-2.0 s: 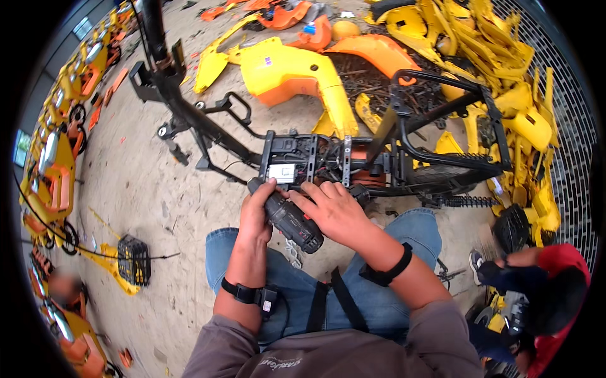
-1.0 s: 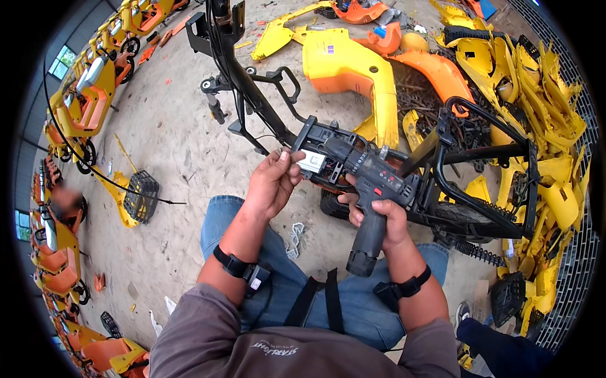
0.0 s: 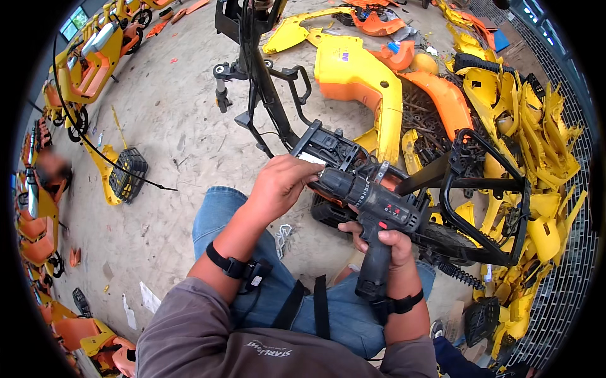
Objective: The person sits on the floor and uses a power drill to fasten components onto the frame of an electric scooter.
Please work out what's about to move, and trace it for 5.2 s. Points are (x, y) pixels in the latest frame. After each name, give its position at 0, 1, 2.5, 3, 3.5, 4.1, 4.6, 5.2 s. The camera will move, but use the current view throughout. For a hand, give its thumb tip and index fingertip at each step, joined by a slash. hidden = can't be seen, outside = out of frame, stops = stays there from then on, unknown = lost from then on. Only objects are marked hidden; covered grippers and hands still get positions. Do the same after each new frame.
black cordless power drill: (381, 208) (360, 207) (318, 225) (319, 227) (318, 221) (318, 224) (318, 222) (296, 191)
small metal driver bit: (315, 177) (297, 166) hidden hidden hidden hidden hidden hidden
left hand: (313, 177)/(319, 166) (286, 161)/(300, 158) (339, 193)/(329, 197) (339, 190)/(328, 195) (322, 177)/(316, 187) (331, 183)/(323, 189) (329, 182)/(323, 188) (269, 133)/(266, 146)
right hand: (386, 234)/(359, 200) (369, 233)/(333, 204) (305, 224)/(300, 223) (307, 222)/(300, 224) (325, 208)/(308, 218) (307, 223)/(301, 229) (309, 221)/(304, 227) (352, 209)/(326, 219)

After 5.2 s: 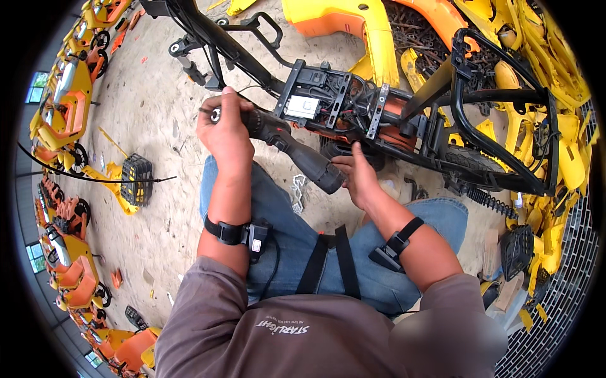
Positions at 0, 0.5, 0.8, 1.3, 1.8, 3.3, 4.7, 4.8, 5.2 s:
black cordless power drill: (279, 140) (298, 143) (311, 168) (323, 179) (323, 184) (329, 190) (327, 196) stops
left hand: (230, 89)/(231, 103) (271, 95)/(273, 108) (305, 111)/(302, 124) (323, 123)/(317, 133) (327, 125)/(319, 137) (334, 141)/(322, 148) (343, 144)/(332, 150) stops
right hand: (357, 143)/(332, 160) (344, 141)/(332, 155) (313, 154)/(311, 163) (310, 173)/(310, 172) (310, 173)/(311, 174) (312, 181)/(310, 176) (307, 180)/(305, 179) stops

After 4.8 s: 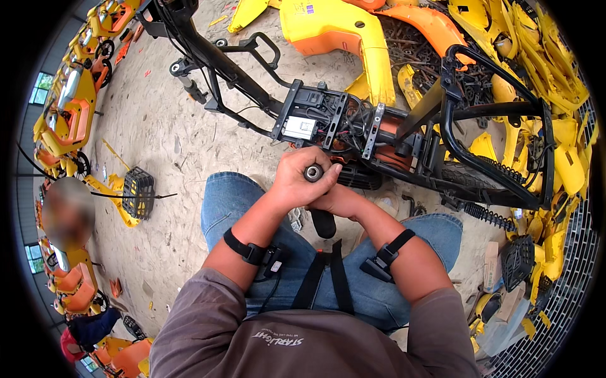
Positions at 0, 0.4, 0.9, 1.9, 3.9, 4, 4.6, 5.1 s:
black cordless power drill: (322, 217) (322, 217) (321, 216) (321, 213) (282, 174) (281, 172) (266, 173) (265, 178)
left hand: (337, 167)/(325, 173) (337, 167)/(325, 172) (335, 164)/(323, 172) (335, 165)/(324, 165) (251, 112)/(247, 122) (251, 112)/(247, 122) (230, 119)/(228, 127) (222, 124)/(222, 133)
right hand: (304, 201)/(302, 199) (304, 202)/(302, 200) (305, 201)/(304, 200) (306, 199)/(307, 197) (333, 158)/(322, 176) (333, 160)/(323, 175) (464, 249)/(463, 234) (450, 279)/(447, 278)

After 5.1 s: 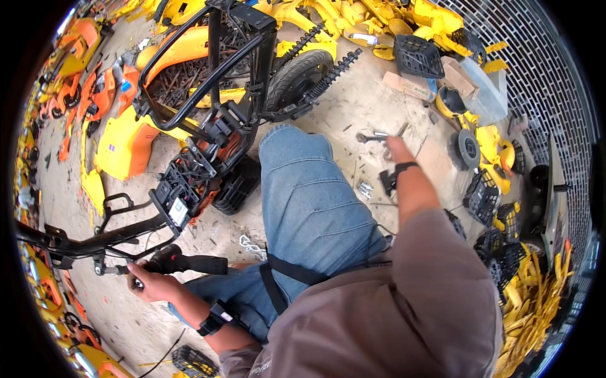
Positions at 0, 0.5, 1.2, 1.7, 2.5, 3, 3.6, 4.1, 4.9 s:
black cordless power drill: (178, 262) (157, 265) (76, 140) hidden hidden hidden hidden hidden hidden
left hand: (129, 267)/(136, 271) (108, 295)/(117, 294) unknown
right hand: (380, 135)/(381, 137) (229, 235)/(224, 220) (73, 165)/(78, 161) unknown

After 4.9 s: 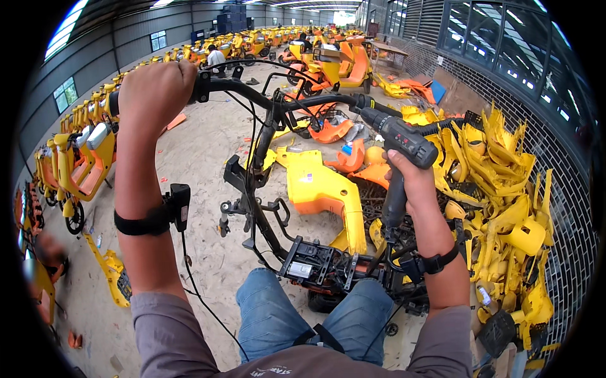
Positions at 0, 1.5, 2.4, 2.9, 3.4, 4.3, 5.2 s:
black cordless power drill: (403, 147) (410, 121) (403, 117) (409, 111) (405, 112) (392, 108) (405, 114)
left hand: (188, 61)/(166, 89) (201, 63)/(172, 87) (203, 65)/(173, 90) (206, 65)/(175, 91) (210, 70)/(179, 96) (219, 86)/(190, 104) (205, 72)/(178, 88)
right hand: (394, 152)/(394, 145) (398, 129)/(402, 125) (391, 130)/(397, 117) (398, 126)/(401, 119) (402, 107)/(397, 108) (393, 94)/(388, 96) (397, 126)/(393, 128)

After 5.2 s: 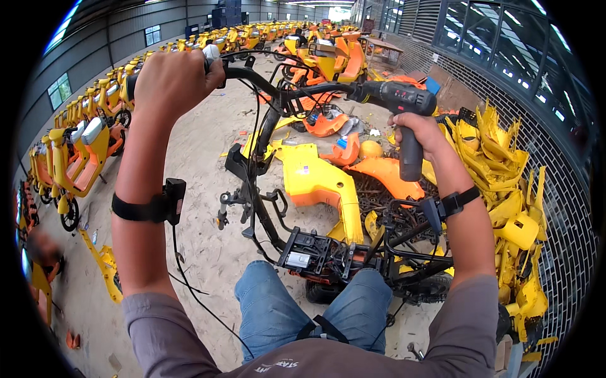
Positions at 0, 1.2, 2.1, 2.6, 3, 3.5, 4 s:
black cordless power drill: (404, 106) (396, 110) (399, 121) (401, 126) (404, 125) (404, 111) (400, 102)
left hand: (217, 58)/(188, 73) (224, 70)/(192, 85) (232, 51)/(217, 26) (381, 116)/(394, 94) (384, 118)/(391, 90) (424, 170)/(413, 156) (424, 151)/(413, 142)
right hand: (397, 117)/(392, 119) (398, 99)/(390, 101) (385, 133)/(384, 125) (384, 136)/(384, 126) (382, 127)/(383, 119) (392, 125)/(387, 119) (393, 119)/(388, 117)

